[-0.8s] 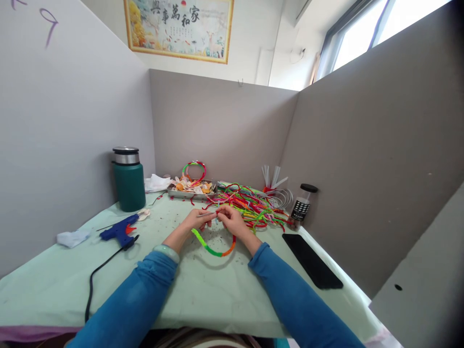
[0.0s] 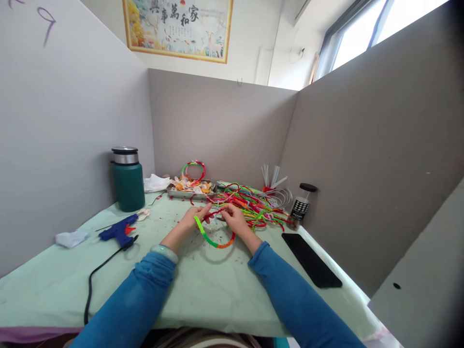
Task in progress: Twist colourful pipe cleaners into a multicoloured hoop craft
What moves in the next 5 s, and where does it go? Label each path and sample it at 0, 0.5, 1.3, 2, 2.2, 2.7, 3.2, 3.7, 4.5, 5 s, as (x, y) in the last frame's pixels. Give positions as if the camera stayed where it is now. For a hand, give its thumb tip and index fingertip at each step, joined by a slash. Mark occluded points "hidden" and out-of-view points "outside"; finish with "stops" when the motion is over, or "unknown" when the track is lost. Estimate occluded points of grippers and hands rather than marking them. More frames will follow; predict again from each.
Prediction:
multicoloured pipe cleaner hoop: (216, 246) (215, 251) (211, 254) (209, 259) (210, 261) (219, 258) (222, 262) (220, 265) (218, 257) (218, 253)
red pipe cleaner: (211, 214) (205, 221) (206, 217) (212, 219) (211, 220) (211, 220) (211, 222) (190, 235) stops
left hand: (213, 203)/(212, 221) (214, 212)/(211, 216) (210, 218)/(210, 218) (211, 217)/(212, 220) (210, 218)/(211, 218) (208, 218)/(210, 220) (212, 219)/(211, 220) (216, 216)/(214, 219) (218, 221)/(214, 227) (218, 222)/(213, 231)
right hand: (223, 213)/(220, 211) (221, 215)/(219, 214) (220, 219)/(216, 218) (216, 222)/(215, 223) (215, 223)/(215, 225) (225, 207)/(220, 214) (212, 223)/(214, 224) (214, 219)/(214, 223) (218, 215)/(214, 214) (223, 212)/(221, 213)

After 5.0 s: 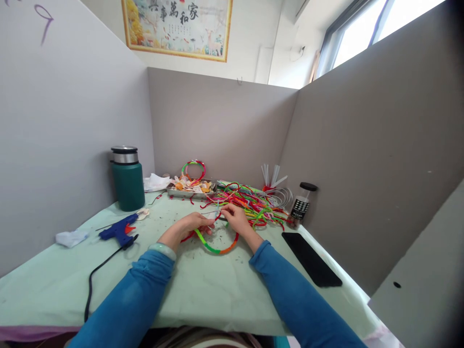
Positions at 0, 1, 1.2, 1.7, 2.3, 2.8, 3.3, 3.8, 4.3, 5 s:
multicoloured pipe cleaner hoop: (218, 252) (218, 260) (216, 266) (218, 262) (220, 264) (219, 264) (218, 267) (216, 264) (216, 263) (215, 259)
red pipe cleaner: (191, 234) (210, 214) (207, 214) (211, 225) (214, 225) (213, 222) (189, 238) (191, 236) (188, 240) (193, 238)
left hand: (218, 221)/(213, 229) (210, 210)/(210, 213) (207, 211)/(209, 211) (208, 224)/(212, 225) (212, 223)/(213, 225) (213, 221)/(211, 223) (210, 222)/(208, 223) (213, 218)/(213, 217) stops
right hand: (223, 211)/(221, 212) (217, 222)/(215, 223) (215, 226)/(212, 227) (216, 227)/(214, 228) (216, 228)/(215, 228) (216, 225)/(214, 226) (213, 222)/(213, 221) (216, 218)/(212, 217) (217, 216)/(213, 217) (220, 215)/(217, 214)

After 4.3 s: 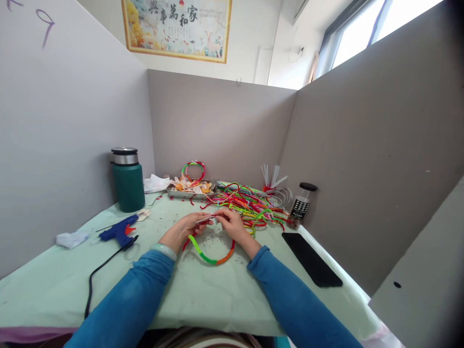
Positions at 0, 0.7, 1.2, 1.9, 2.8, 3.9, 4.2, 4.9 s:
red pipe cleaner: (188, 241) (193, 238) (200, 235) (206, 234) (206, 239) (204, 235) (204, 229) (198, 211)
left hand: (213, 218)/(213, 218) (216, 219)/(216, 220) (218, 226)/(219, 222) (213, 218)/(213, 216) (209, 225)/(211, 225) stops

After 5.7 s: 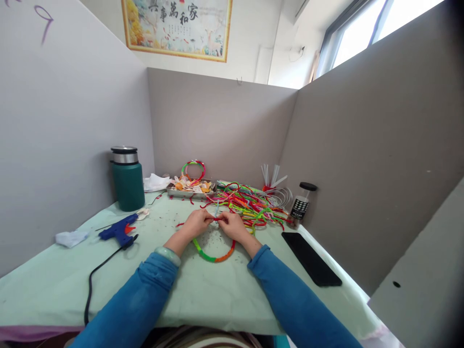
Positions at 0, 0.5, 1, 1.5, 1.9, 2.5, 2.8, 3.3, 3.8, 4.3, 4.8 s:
red pipe cleaner: (211, 218) (206, 228) (206, 229) (209, 227) (205, 229) (198, 209) (199, 208) (203, 207) (211, 220) (206, 231) (206, 231)

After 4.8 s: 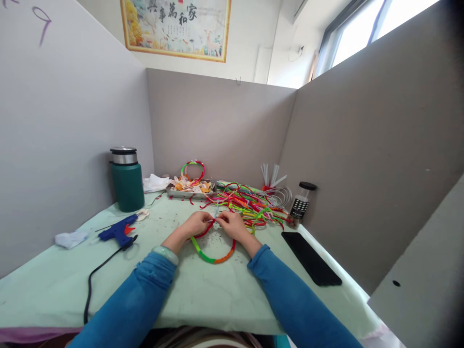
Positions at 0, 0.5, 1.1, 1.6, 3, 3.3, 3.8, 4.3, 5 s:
red pipe cleaner: (206, 231) (206, 231) (204, 230) (204, 209) (207, 207) (204, 231) (205, 233) (207, 233) (204, 229)

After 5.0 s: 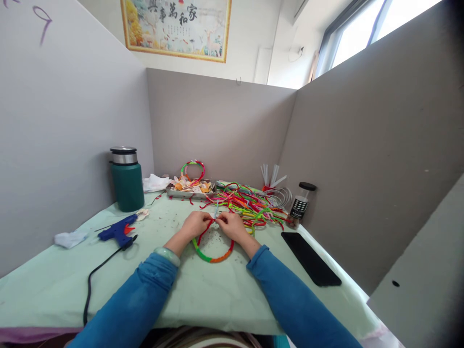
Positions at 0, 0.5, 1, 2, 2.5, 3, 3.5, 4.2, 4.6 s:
red pipe cleaner: (204, 229) (206, 225) (206, 221) (207, 211) (204, 208) (212, 220) (210, 225) stops

